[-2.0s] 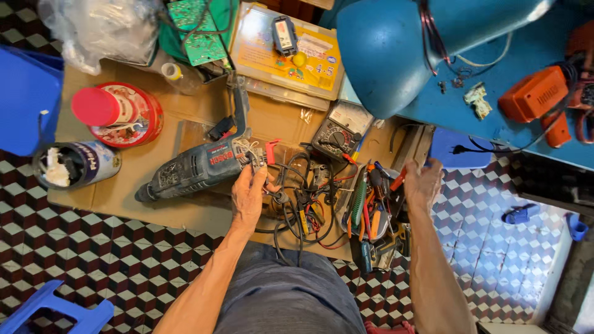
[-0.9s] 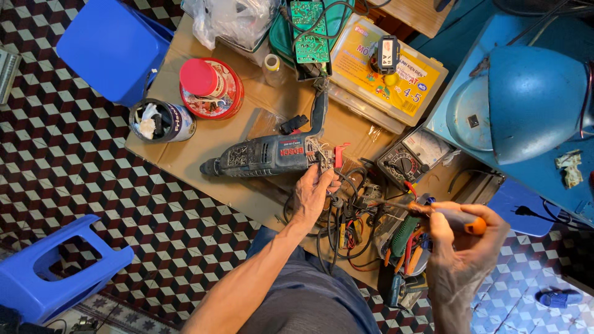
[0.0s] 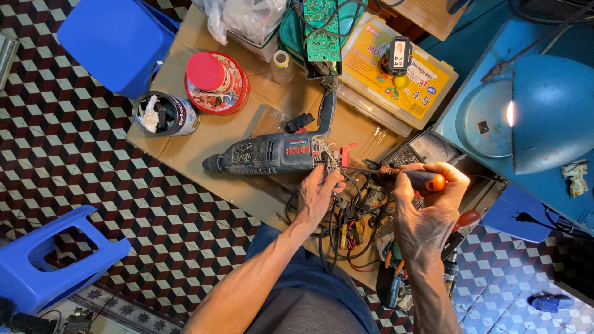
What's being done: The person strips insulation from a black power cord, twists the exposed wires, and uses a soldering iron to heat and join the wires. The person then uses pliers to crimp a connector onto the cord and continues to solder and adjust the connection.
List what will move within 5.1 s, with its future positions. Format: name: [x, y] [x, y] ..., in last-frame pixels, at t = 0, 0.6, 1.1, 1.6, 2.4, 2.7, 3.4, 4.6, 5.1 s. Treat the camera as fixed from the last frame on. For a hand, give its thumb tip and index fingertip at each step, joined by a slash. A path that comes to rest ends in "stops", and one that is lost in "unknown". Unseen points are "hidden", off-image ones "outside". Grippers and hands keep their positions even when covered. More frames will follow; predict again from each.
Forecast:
screwdriver with black and orange handle: [408, 177] [406, 175] [399, 176] [379, 155] [378, 153] [376, 156] [375, 155] [383, 159] [373, 151]
right hand: [403, 175]/[431, 166] [403, 173]/[429, 165] [392, 173]/[417, 162] [366, 148]/[387, 122] [368, 156]/[386, 133] [368, 158]/[383, 134] [366, 158]/[380, 139] [363, 155]/[388, 140] [359, 156]/[380, 131]

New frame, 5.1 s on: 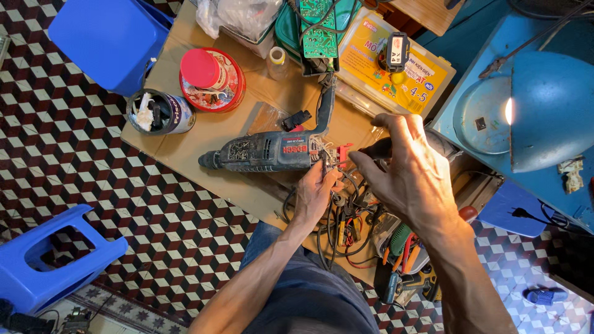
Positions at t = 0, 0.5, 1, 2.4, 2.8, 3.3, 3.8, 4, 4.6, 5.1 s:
screwdriver with black and orange handle: [373, 151] [380, 155] [376, 156] [377, 163] [374, 163] [385, 160] [373, 162] [377, 161] [384, 162] [387, 166]
right hand: [359, 157]/[381, 131] [363, 150]/[387, 143] [369, 159]/[386, 139] [375, 174]/[392, 156] [370, 169]/[392, 157] [373, 164]/[404, 153] [372, 174]/[386, 158] [371, 170]/[392, 159] [371, 160]/[395, 157] [379, 173]/[405, 159]

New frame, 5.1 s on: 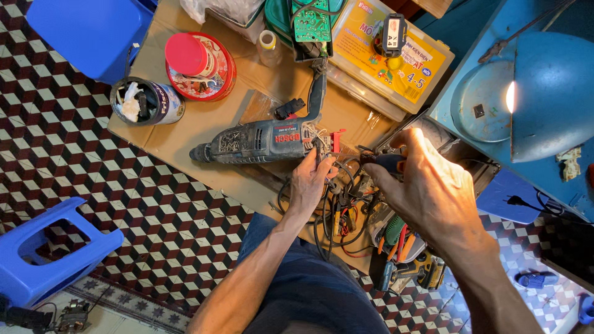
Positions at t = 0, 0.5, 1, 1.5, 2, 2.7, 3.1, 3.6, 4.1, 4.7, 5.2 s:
Bosch hammer drill: [260, 142] [259, 143] [261, 151] [263, 150] [264, 150] [266, 148] [263, 148] [262, 146] [239, 134] stops
screwdriver with black and orange handle: [381, 161] [368, 156] [362, 191] [369, 191] [373, 191] [372, 196] [365, 192] [370, 190] [356, 193] [338, 174] [334, 171]
black power cord: [330, 206] [330, 206] [330, 206] [330, 206] [330, 206] [330, 206] [330, 206] [330, 206] [322, 204] [319, 201] [318, 199]
left hand: [328, 158]/[326, 151] [329, 162]/[329, 162] [327, 184]/[329, 172] [326, 185]/[327, 166] [326, 184]/[328, 166] [327, 185]/[328, 169] [327, 182]/[325, 164] [324, 179]/[325, 163] [310, 167]/[315, 162] [309, 161]/[305, 147] [307, 160]/[303, 146]
right hand: [372, 168]/[399, 153] [397, 171]/[361, 153] [384, 208]/[356, 189] [395, 209]/[356, 183] [369, 203]/[369, 183] [397, 212]/[363, 186] [380, 203]/[361, 183] [367, 199]/[364, 181] [358, 206]/[353, 186] [338, 185]/[334, 169] [335, 181]/[328, 164]

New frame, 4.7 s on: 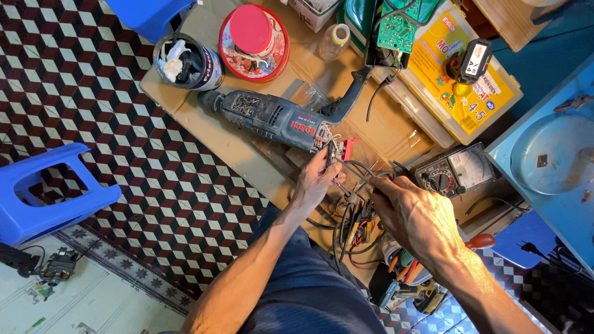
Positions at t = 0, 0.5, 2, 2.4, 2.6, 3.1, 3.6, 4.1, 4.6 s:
Bosch hammer drill: [274, 118] [274, 118] [268, 116] [270, 111] [271, 111] [267, 114] [266, 112] [286, 105] [269, 117]
screwdriver with black and orange handle: [377, 187] [374, 184] [363, 165] [362, 164] [365, 168] [379, 181] [432, 208] [419, 254] hidden
black power cord: [345, 208] [345, 206] [338, 203] [336, 202] [336, 202] [338, 203] [357, 211] [356, 228] [352, 237]
left hand: [337, 164]/[335, 149] [336, 163]/[333, 147] [334, 160]/[329, 142] [331, 161]/[325, 140] [330, 162]/[323, 140] [328, 164]/[319, 145] [332, 159]/[333, 152] [334, 149]/[340, 155] [339, 157]/[337, 158]
right hand: [375, 199]/[374, 181] [373, 194]/[369, 175] [372, 182]/[360, 163] [365, 177]/[360, 167] [362, 175]/[360, 167] [363, 166]/[358, 174] [438, 228]/[427, 225] [402, 258]/[418, 255] [330, 262]/[344, 252]

